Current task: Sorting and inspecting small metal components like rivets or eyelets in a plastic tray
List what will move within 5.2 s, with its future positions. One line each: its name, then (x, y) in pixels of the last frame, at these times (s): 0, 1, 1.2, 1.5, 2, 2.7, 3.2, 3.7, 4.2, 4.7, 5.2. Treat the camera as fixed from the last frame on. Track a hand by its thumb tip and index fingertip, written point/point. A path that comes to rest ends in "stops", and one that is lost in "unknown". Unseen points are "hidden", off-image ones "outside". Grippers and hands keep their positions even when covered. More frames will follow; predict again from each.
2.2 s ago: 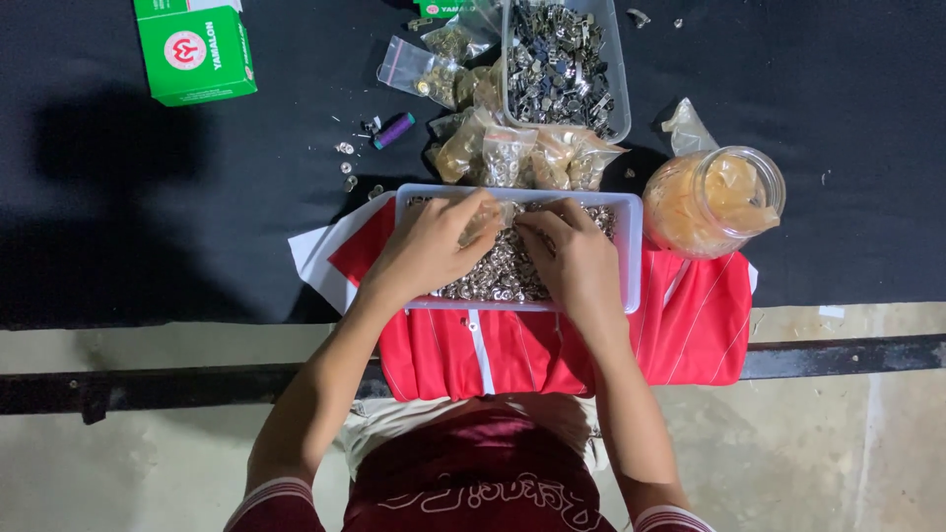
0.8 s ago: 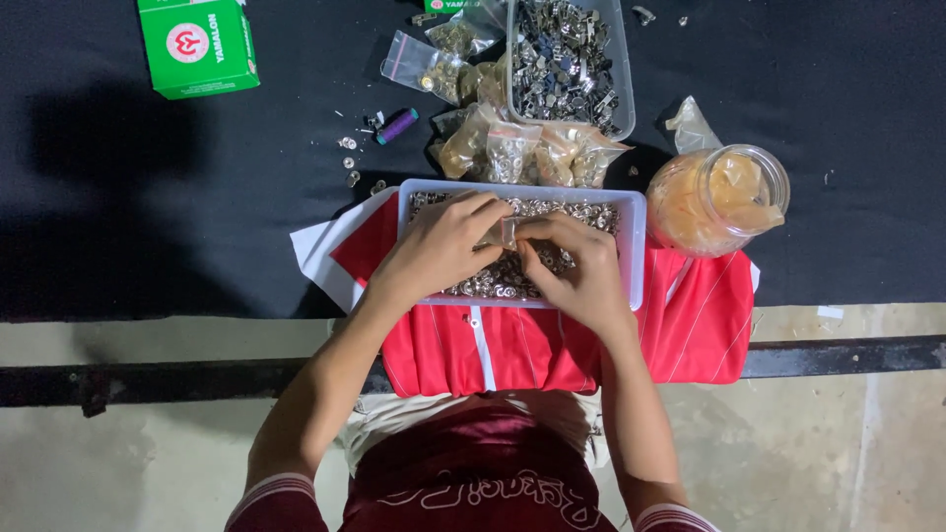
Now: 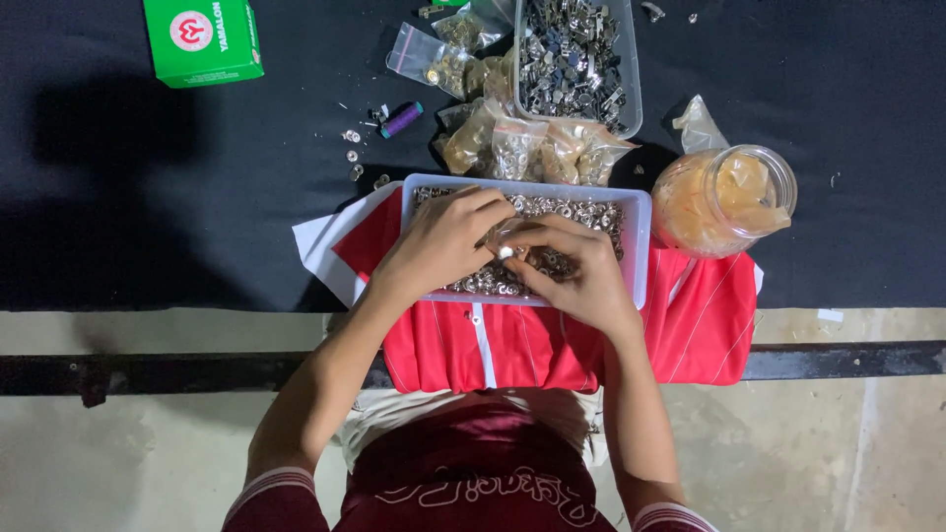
small clear zip bag of metal eyelets: (501, 233) (506, 228) (511, 233) (506, 233) (495, 214) (441, 176) (454, 180) (481, 220) (496, 225) (501, 231) (425, 174)
left hand: (495, 239)/(509, 222) (507, 241)/(505, 222) (509, 242)/(510, 224) (509, 241)/(510, 225) (520, 220)/(512, 208) (445, 152)/(452, 151) (473, 171)/(464, 167) (504, 233)/(514, 222) (508, 236)/(514, 223) (521, 248)/(523, 222) (379, 137)/(430, 137)
right hand: (509, 261)/(503, 247) (527, 235)/(536, 224) (522, 244)/(536, 233) (518, 247)/(531, 233) (550, 217)/(554, 211) (504, 260)/(516, 240) (513, 238)/(511, 230) (524, 234)/(517, 231) (532, 232)/(537, 222) (521, 240)/(514, 231) (488, 256)/(488, 224)

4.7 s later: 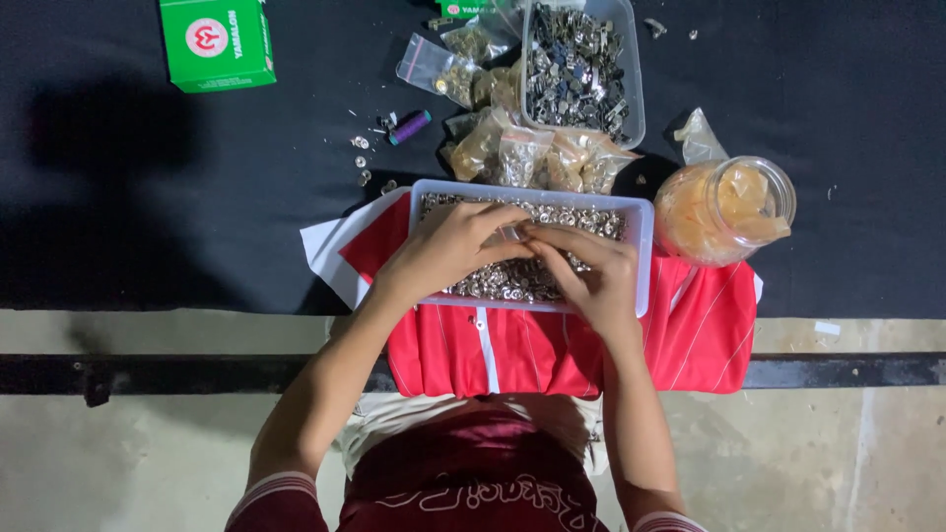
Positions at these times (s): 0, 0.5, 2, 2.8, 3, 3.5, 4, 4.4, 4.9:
small clear zip bag of metal eyelets: (507, 233) (434, 177) (492, 220) (488, 219) (487, 219) (479, 195) stops
left hand: (526, 251)/(528, 226) (390, 140)/(439, 141) (513, 239)/(522, 212) (511, 230)/(520, 214) (508, 226)/(517, 213) (500, 195)/(508, 189) (501, 190)/(507, 185) (499, 190)/(503, 187) (511, 199)/(510, 184)
right hand: (527, 243)/(520, 234) (494, 258)/(494, 227) (525, 243)/(518, 234) (525, 250)/(523, 237) (526, 251)/(520, 236) (503, 272)/(493, 246) (495, 257)/(491, 247) (490, 278)/(482, 264) (522, 231)/(523, 223)

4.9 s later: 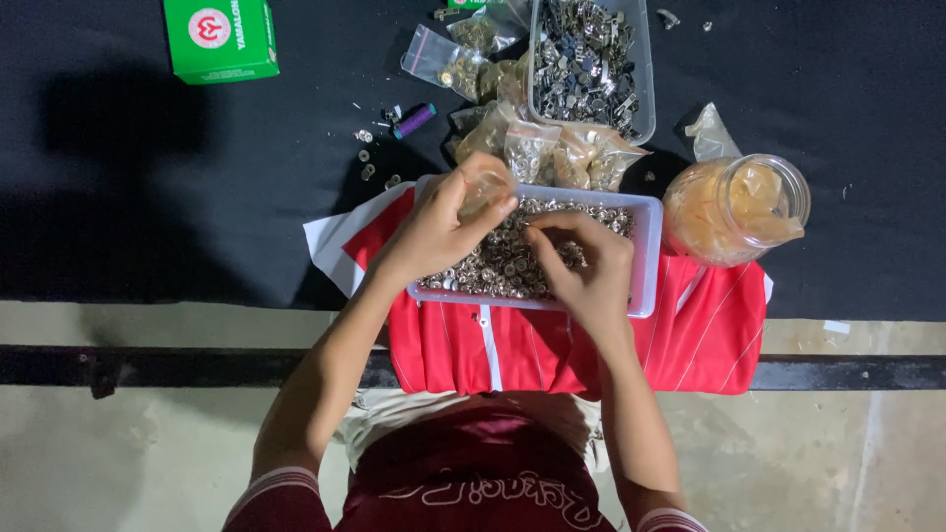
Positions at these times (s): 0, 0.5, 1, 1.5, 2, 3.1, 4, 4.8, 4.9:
small clear zip bag of metal eyelets: (485, 194) (484, 214) (485, 212) (487, 216) (487, 214) (520, 222) (492, 210) (495, 203) (496, 203)
small silver metal eyelet: (528, 225) (527, 223) (524, 221) (526, 221) (531, 221) (546, 217) hidden hidden hidden
left hand: (517, 199)/(516, 183) (524, 228)/(530, 215) (521, 226)/(527, 202) (522, 227)/(530, 210) (520, 229)/(528, 212) (513, 226)/(533, 218) (511, 193)/(527, 194) (518, 212)/(529, 189) (518, 213)/(528, 190)
right hand: (527, 231)/(529, 223) (525, 234)/(532, 232) (527, 230)/(529, 222) (534, 225)/(534, 221) (537, 229)/(542, 219) (546, 225)/(555, 215) (510, 254)/(513, 224) (517, 251)/(506, 234) (513, 252)/(505, 233)

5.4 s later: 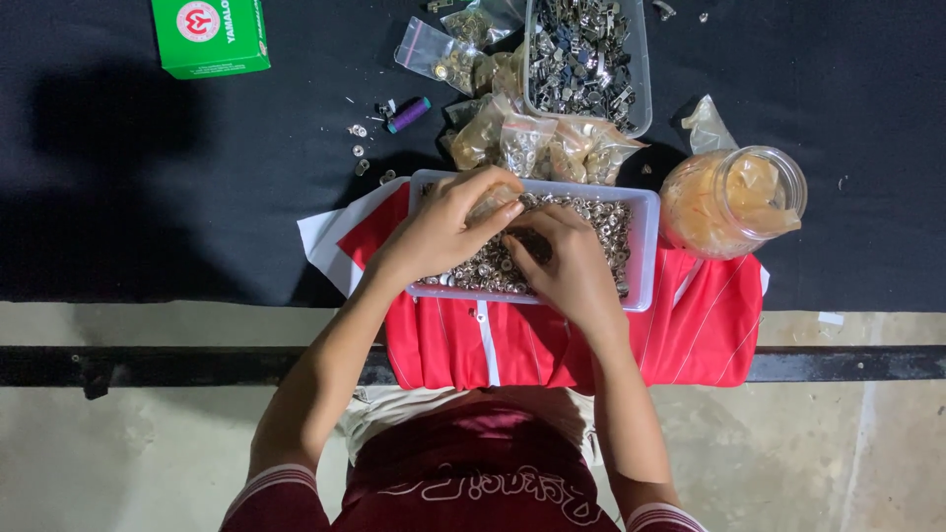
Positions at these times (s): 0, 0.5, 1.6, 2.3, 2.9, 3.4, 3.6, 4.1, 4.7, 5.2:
small clear zip bag of metal eyelets: (492, 201) (491, 197) (476, 200) (481, 171) (480, 179) (486, 183) (485, 185) (489, 195) (483, 179) (483, 179)
left hand: (514, 210)/(527, 193) (513, 204)/(526, 187) (482, 167)/(512, 165) (474, 164)/(498, 133) (469, 158)/(496, 137) (479, 164)/(505, 151) (483, 173)/(508, 151) (501, 194)/(519, 170) (486, 181)/(505, 158) (487, 181)/(504, 159)
right hand: (505, 244)/(505, 227) (502, 252)/(500, 224) (501, 249)/(496, 225) (537, 258)/(535, 225) (539, 261)/(516, 238) (524, 255)/(508, 233) (559, 244)/(551, 219) (503, 254)/(488, 230) (485, 294)/(517, 239) (503, 245)/(510, 215)

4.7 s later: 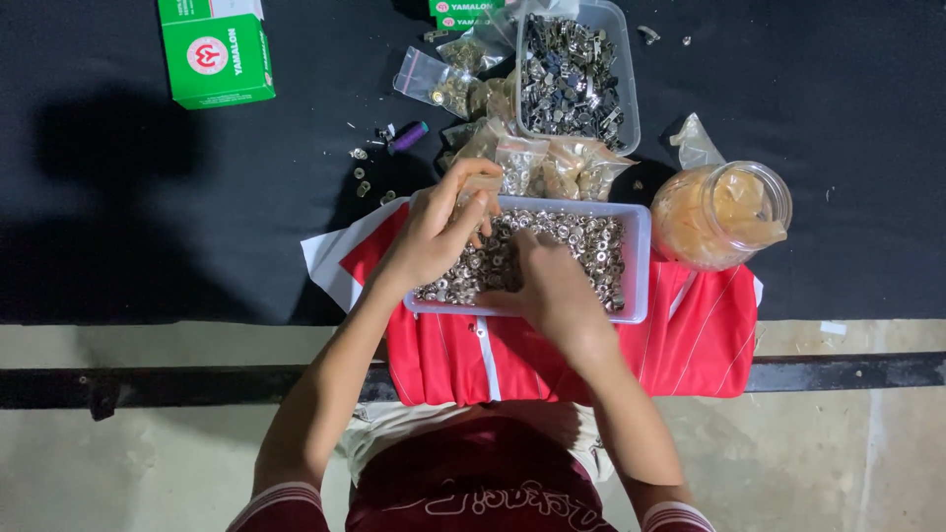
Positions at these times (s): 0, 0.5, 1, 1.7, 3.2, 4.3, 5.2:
small clear zip bag of metal eyelets: (477, 197) (478, 197) (488, 209) (488, 211) (494, 229) (478, 209) (496, 241)
small silver metal eyelet: hidden hidden hidden (517, 250) (535, 241) hidden hidden
left hand: (480, 198)/(499, 177) (481, 199)/(497, 178) (498, 215)/(511, 191) (501, 214)/(514, 190) (512, 233)/(531, 218) (502, 208)/(515, 189) (523, 268)/(528, 235)
right hand: (483, 308)/(513, 254) (499, 259)/(505, 231) (515, 270)/(506, 243) (518, 257)/(507, 242) (541, 242)/(536, 233) (523, 268)/(525, 256) (541, 244)/(528, 237)

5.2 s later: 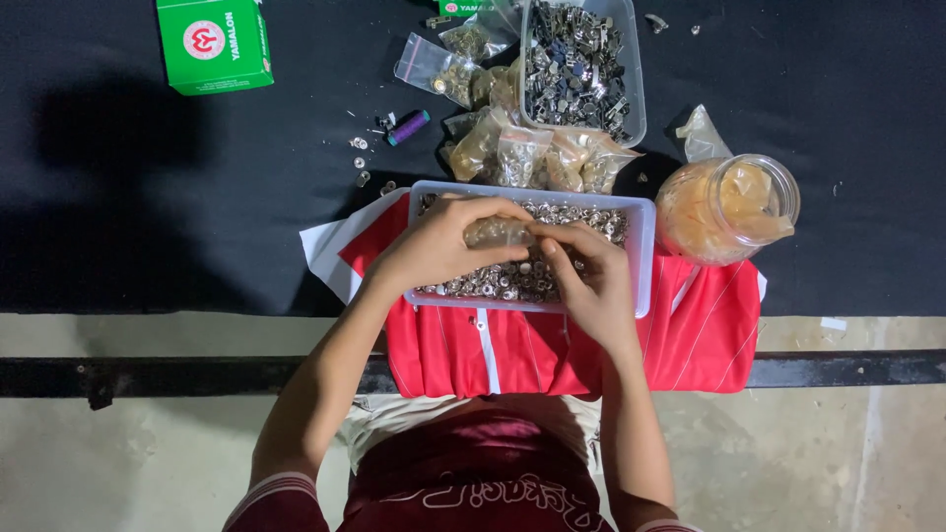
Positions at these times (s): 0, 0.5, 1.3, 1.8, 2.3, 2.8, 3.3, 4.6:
small clear zip bag of metal eyelets: (498, 233) (468, 197) (482, 202) (500, 220) (497, 224) (466, 183) (455, 186) (487, 195)
left hand: (525, 262)/(530, 228) (449, 158)/(488, 156) (506, 208)/(514, 181) (513, 216)/(539, 200) (522, 236)/(536, 207) (497, 197)/(492, 164) (448, 157)/(483, 145) (505, 205)/(509, 202)
right hand: (543, 237)/(530, 230) (497, 266)/(494, 238) (538, 224)/(527, 212) (549, 220)/(541, 212) (540, 224)/(536, 215) (498, 255)/(491, 228) (508, 256)/(501, 237) (534, 250)/(529, 244)

